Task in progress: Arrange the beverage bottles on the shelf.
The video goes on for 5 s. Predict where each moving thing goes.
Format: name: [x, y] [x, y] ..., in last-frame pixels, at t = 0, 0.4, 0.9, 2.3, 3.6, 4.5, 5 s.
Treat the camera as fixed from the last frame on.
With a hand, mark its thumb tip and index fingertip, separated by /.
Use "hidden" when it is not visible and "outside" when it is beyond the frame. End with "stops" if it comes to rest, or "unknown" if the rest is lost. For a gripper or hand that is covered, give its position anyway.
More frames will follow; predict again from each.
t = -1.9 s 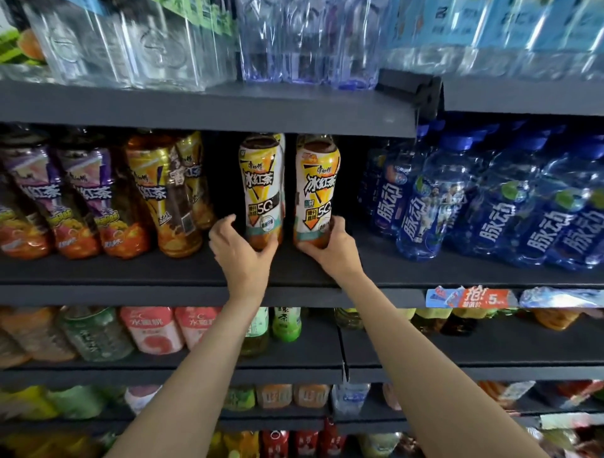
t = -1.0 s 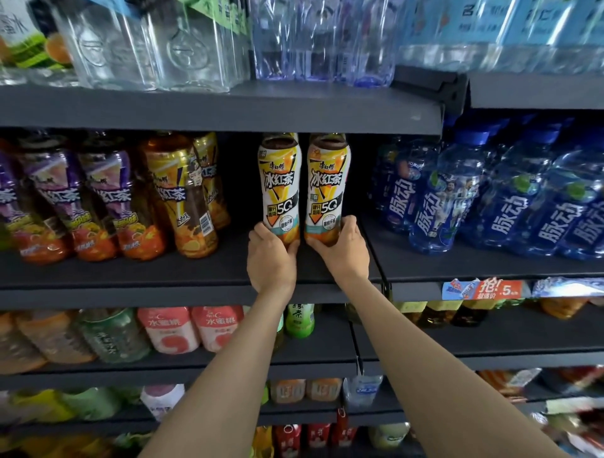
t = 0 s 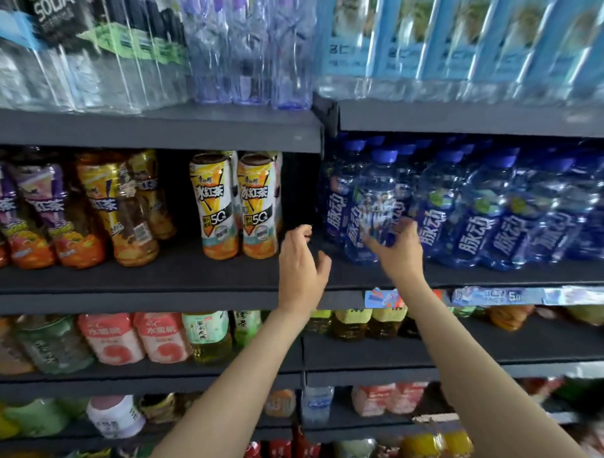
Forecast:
blue Mizone bottle with cartoon label: [371, 206] [356, 206] [307, 212] [336, 204] [342, 189] [357, 151] [357, 151]
blue Mizone bottle with peach label: [404, 184] [404, 184] [404, 184] [396, 189] [377, 193] [386, 160] [386, 160]
blue Mizone bottle with peach label: [342, 194] [342, 194] [344, 188] [369, 182] hidden hidden hidden
blue Mizone bottle with lime label: [435, 203] [435, 203] [435, 203] [435, 203] [435, 203] [348, 213] [335, 211]
left hand: [319, 250]/[311, 227] [372, 237]/[337, 213] [324, 235]/[284, 220] [340, 252]/[317, 235] [345, 233]/[313, 222] [359, 249]/[331, 223] [346, 242]/[315, 219]
right hand: [365, 235]/[396, 220] [353, 258]/[364, 237] [337, 229]/[363, 206] [369, 216]/[406, 201] [366, 229]/[395, 211] [338, 225]/[370, 174] [454, 214]/[499, 185]

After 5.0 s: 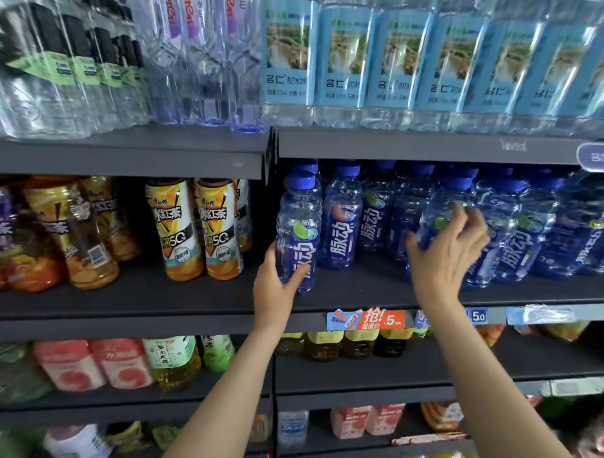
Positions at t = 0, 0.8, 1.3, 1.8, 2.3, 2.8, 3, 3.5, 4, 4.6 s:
blue Mizone bottle with lime label: [444, 220] [369, 238] [351, 233] [369, 224] [351, 229] [350, 230] [351, 229] [350, 228] [350, 229] [364, 231]
blue Mizone bottle with yellow fruit label: [494, 227] [494, 227] [494, 227] [494, 227] [494, 227] [494, 227] [494, 227] [494, 227] [478, 226] [405, 236]
blue Mizone bottle with lime label: [411, 210] [411, 210] [411, 210] [411, 210] [400, 219] [378, 215] [381, 214] [392, 175] stops
left hand: [307, 262]/[279, 239] [307, 263]/[279, 239] [313, 262]/[282, 235] [404, 244]/[386, 226] [364, 268]/[325, 249] [358, 268]/[325, 251] [361, 267]/[325, 252] [361, 269]/[329, 253] [363, 270]/[329, 256] [374, 275]/[344, 256]
right hand: [414, 234]/[455, 206] [348, 267]/[389, 227] [329, 258]/[371, 228] [427, 229]/[456, 191] [393, 219]/[426, 187] [364, 262]/[386, 246] [359, 255]/[388, 241] [393, 240]/[423, 214] [469, 228]/[499, 178] [393, 263]/[425, 221]

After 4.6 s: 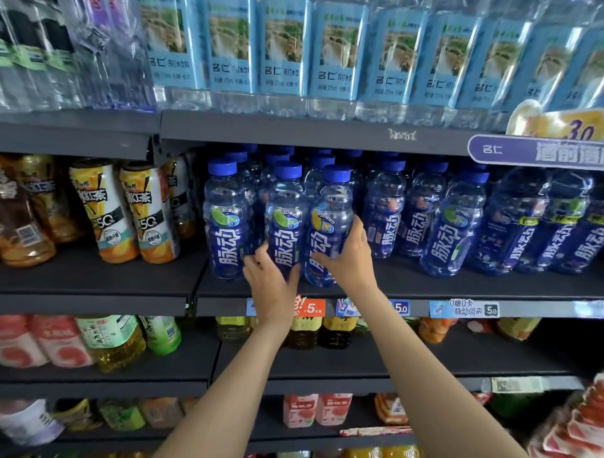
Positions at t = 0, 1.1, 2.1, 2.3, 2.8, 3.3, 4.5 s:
blue Mizone bottle with yellow fruit label: [328, 226] [322, 223] [320, 221] stops
blue Mizone bottle with peach label: [383, 209] [383, 209] [383, 209] [383, 208] [354, 200] [356, 200] [354, 195]
left hand: [296, 263]/[268, 243] [249, 258]/[218, 244] [321, 271]/[303, 241] [333, 263]/[296, 236] [328, 263]/[296, 245] stops
right hand: [314, 252]/[350, 211] [304, 260]/[341, 226] [350, 242]/[376, 234] [366, 240]/[395, 228] [336, 231]/[367, 220] [348, 238]/[372, 227] [366, 220]/[396, 210]

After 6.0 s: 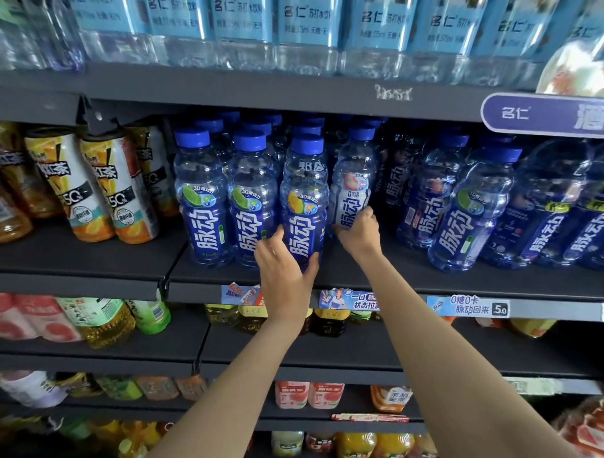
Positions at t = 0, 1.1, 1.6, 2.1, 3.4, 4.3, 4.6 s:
blue Mizone bottle with lime label: [473, 209] [473, 209] [473, 209] [473, 209] [422, 212] [358, 206] [371, 188]
blue Mizone bottle with pale peach label: [353, 181] [386, 183] [385, 186] [352, 187] [355, 190] [355, 190] hidden
blue Mizone bottle with peach label: [431, 193] [431, 193] [431, 193] [431, 193] [431, 193] [431, 193] [446, 189]
left hand: [314, 252]/[281, 230] [314, 252]/[281, 230] [313, 252]/[280, 229] [313, 253]/[280, 230] [317, 249]/[283, 230] [338, 247]/[308, 223] [388, 215]/[348, 174]
right hand: [331, 225]/[357, 213] [358, 219]/[396, 208] [358, 226]/[396, 215] [330, 227]/[364, 217] [400, 244]/[425, 245] [354, 236]/[363, 229] [423, 207]/[471, 189]

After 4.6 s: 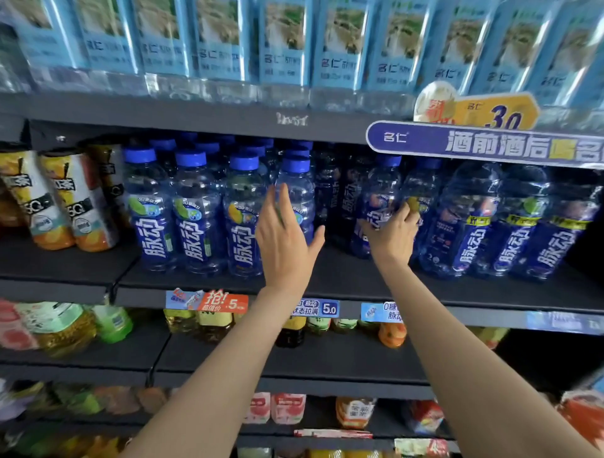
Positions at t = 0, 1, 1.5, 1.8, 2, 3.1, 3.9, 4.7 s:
blue Mizone bottle with peach label: [377, 203] [332, 188] [331, 190] [331, 190] [331, 190] hidden hidden hidden
blue Mizone bottle with yellow fruit label: [420, 200] [420, 200] [413, 197] [381, 209] [336, 205] [333, 160] stops
blue Mizone bottle with peach label: hidden [374, 189] [374, 189] [374, 189] [374, 189] [376, 190] [339, 219] [338, 221]
left hand: [319, 226]/[281, 188] [309, 217]/[275, 182] [310, 218]/[277, 183] [310, 219]/[277, 184] [309, 218]/[275, 182] [311, 217]/[277, 182] [312, 221]/[278, 183] [312, 222]/[280, 184]
right hand: [361, 220]/[406, 204] [337, 223]/[348, 207] [389, 208]/[436, 178] [367, 208]/[410, 182] [325, 213]/[352, 189] [358, 212]/[396, 204] [315, 259]/[351, 242] [332, 268]/[335, 249]

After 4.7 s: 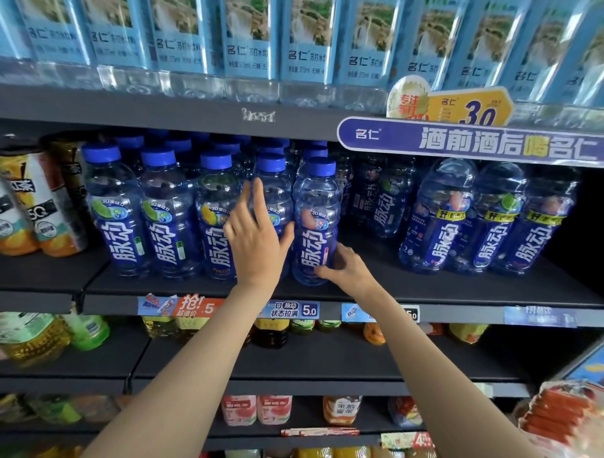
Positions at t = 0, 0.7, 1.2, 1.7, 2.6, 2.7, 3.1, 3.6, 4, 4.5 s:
blue Mizone bottle with lime label: [390, 196] [390, 191] [350, 194] [349, 189] [349, 189] hidden hidden hidden hidden hidden
blue Mizone bottle with peach label: [364, 192] [364, 192] [364, 192] [374, 187] [372, 207] [360, 211] [354, 214] [352, 206] stops
left hand: [290, 222]/[256, 184] [332, 215]/[300, 173] stops
right hand: [312, 269]/[316, 249] [365, 208]/[409, 210] [333, 221]/[358, 211] [367, 205]/[384, 204] [349, 238]/[375, 239] [338, 244]/[364, 243] [340, 257]/[360, 236] [348, 242]/[363, 232] [387, 191]/[397, 184] [391, 207]/[404, 199]

